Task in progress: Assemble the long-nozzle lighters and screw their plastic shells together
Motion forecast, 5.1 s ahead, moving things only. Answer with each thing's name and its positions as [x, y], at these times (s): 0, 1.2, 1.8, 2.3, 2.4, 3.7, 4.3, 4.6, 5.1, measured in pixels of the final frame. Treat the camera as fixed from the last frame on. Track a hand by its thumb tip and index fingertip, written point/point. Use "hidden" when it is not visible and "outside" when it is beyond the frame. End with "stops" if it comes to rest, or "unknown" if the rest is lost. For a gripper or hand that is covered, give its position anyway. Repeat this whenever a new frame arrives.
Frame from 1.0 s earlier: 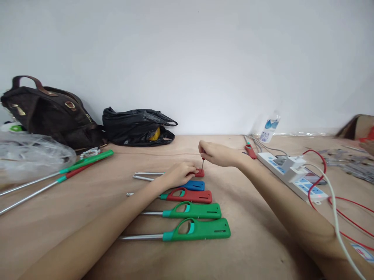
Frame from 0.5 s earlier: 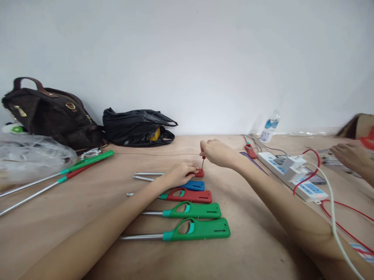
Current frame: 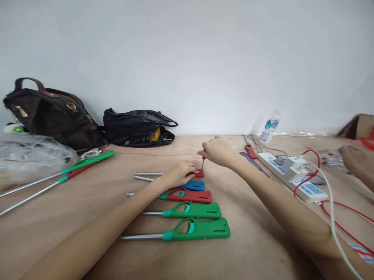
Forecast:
small red-handled screwdriver: [203, 159] [202, 159] [202, 159] [203, 159] [203, 159] hidden [216, 168] stops
red long-nozzle lighter: [172, 173] [173, 173] [173, 173] [173, 173] [173, 173] [171, 175] [174, 172] [179, 163] [182, 161]
blue long-nozzle lighter: [182, 185] [182, 185] [182, 185] [182, 185] [182, 185] [182, 185] [173, 179] [176, 170] [180, 168]
red long-nozzle lighter: [172, 196] [172, 196] [172, 196] [172, 196] [172, 196] [172, 196] [172, 190] [176, 178] [179, 176]
green long-nozzle lighter: [174, 212] [174, 212] [174, 212] [174, 212] [174, 212] [174, 212] [172, 205] [176, 189] [179, 186]
green long-nozzle lighter: [176, 234] [176, 234] [176, 234] [176, 234] [176, 234] [176, 234] [174, 223] [178, 202] [181, 199]
left hand: [193, 175]/[199, 176] [194, 175]/[199, 176] [194, 175]/[199, 177] [194, 175]/[199, 177] [194, 175]/[199, 176] [196, 186]/[200, 170] [200, 229]/[203, 194] [203, 208]/[202, 181] [150, 166]/[152, 158]
right hand: [200, 152]/[206, 153] [200, 153]/[201, 154] [199, 153]/[203, 154] [204, 154]/[203, 156] [204, 155]/[203, 156] [205, 178]/[203, 168] [199, 183]/[193, 177] [201, 171]/[195, 167] [219, 165]/[217, 159]

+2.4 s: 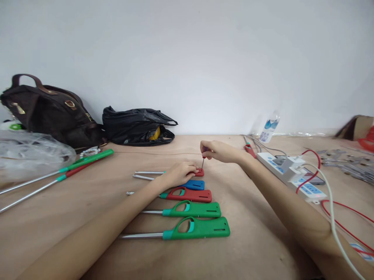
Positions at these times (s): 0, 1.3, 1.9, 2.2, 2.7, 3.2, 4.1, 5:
small red-handled screwdriver: [203, 159] hidden [216, 167] [216, 167] [216, 167] [216, 167] hidden hidden
red long-nozzle lighter: [172, 173] [171, 174] [174, 171] [178, 162] [183, 160] stops
blue long-nozzle lighter: [182, 184] [182, 184] [172, 179] [176, 169] [181, 167] stops
red long-nozzle lighter: [172, 195] [172, 195] [172, 190] [175, 178] [180, 175] stops
green long-nozzle lighter: [174, 212] [174, 212] [172, 204] [176, 188] [179, 185] stops
green long-nozzle lighter: [176, 233] [176, 233] [173, 222] [177, 201] [181, 198] stops
left hand: [194, 174]/[199, 176] [196, 186]/[199, 170] [200, 228]/[202, 193] [203, 207]/[201, 180] [149, 165]/[151, 158] [144, 167]/[148, 157] [155, 157]/[159, 155] [148, 155]/[154, 156]
right hand: [204, 154]/[203, 155] [205, 177]/[203, 167] [199, 183]/[193, 176] [201, 171]/[194, 166] [219, 165]/[217, 159] [214, 168]/[213, 163] [203, 174]/[198, 164] [208, 165]/[204, 157]

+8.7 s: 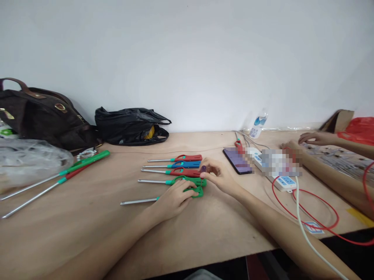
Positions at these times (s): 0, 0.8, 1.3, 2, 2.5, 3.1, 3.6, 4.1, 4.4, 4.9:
right hand: [199, 175]/[201, 173] [202, 172]/[205, 171] [202, 172]/[202, 172] [205, 166]/[201, 171] [206, 167]/[202, 170] [206, 165]/[204, 168] [207, 164]/[203, 169] [206, 169]/[204, 170] [206, 169]/[205, 169] [210, 164]/[203, 171]

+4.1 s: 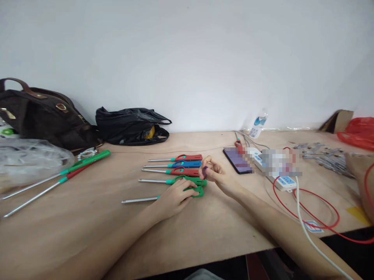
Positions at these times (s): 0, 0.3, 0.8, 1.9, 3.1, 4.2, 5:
small red-handled screwdriver: [205, 173] [205, 171] [205, 172] [206, 171] [203, 183] [201, 182] [211, 164]
left hand: [192, 196]/[199, 197] [192, 196]/[199, 197] [192, 196]/[199, 197] [192, 196]/[199, 198] [192, 196]/[199, 198] [191, 196]/[198, 198] [202, 193]/[206, 186]
right hand: [206, 168]/[204, 169] [206, 168]/[205, 168] [210, 163]/[203, 170] [209, 164]/[205, 168] [197, 185]/[202, 187] [203, 186]/[200, 184] [213, 154]/[211, 159]

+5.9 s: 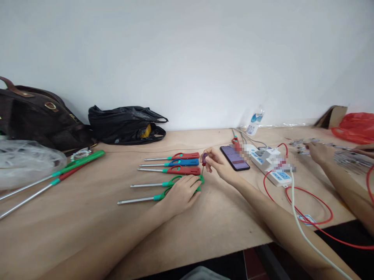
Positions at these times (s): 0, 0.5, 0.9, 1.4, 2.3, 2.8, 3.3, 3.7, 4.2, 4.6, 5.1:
right hand: [204, 157]/[205, 158] [203, 159]/[201, 162] [204, 157]/[203, 160] [206, 156]/[205, 158] [206, 157]/[204, 161] [206, 156]/[204, 160] [205, 157]/[203, 158] [204, 157]/[202, 159] [202, 162]/[202, 161] [210, 150]/[204, 157] [207, 155]/[205, 161]

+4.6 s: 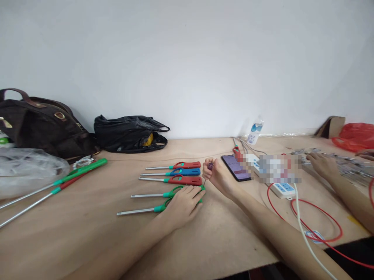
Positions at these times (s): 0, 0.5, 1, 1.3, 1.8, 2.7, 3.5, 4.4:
small red-handled screwdriver: [208, 170] [207, 172] [208, 171] [208, 171] [208, 172] [208, 172] [208, 169] [204, 185]
right hand: [213, 160]/[207, 166] [210, 165]/[208, 170] [211, 164]/[206, 169] [211, 163]/[209, 165] [211, 163]/[206, 169] [211, 162]/[209, 166] [212, 162]/[206, 167] [201, 186]/[202, 189]

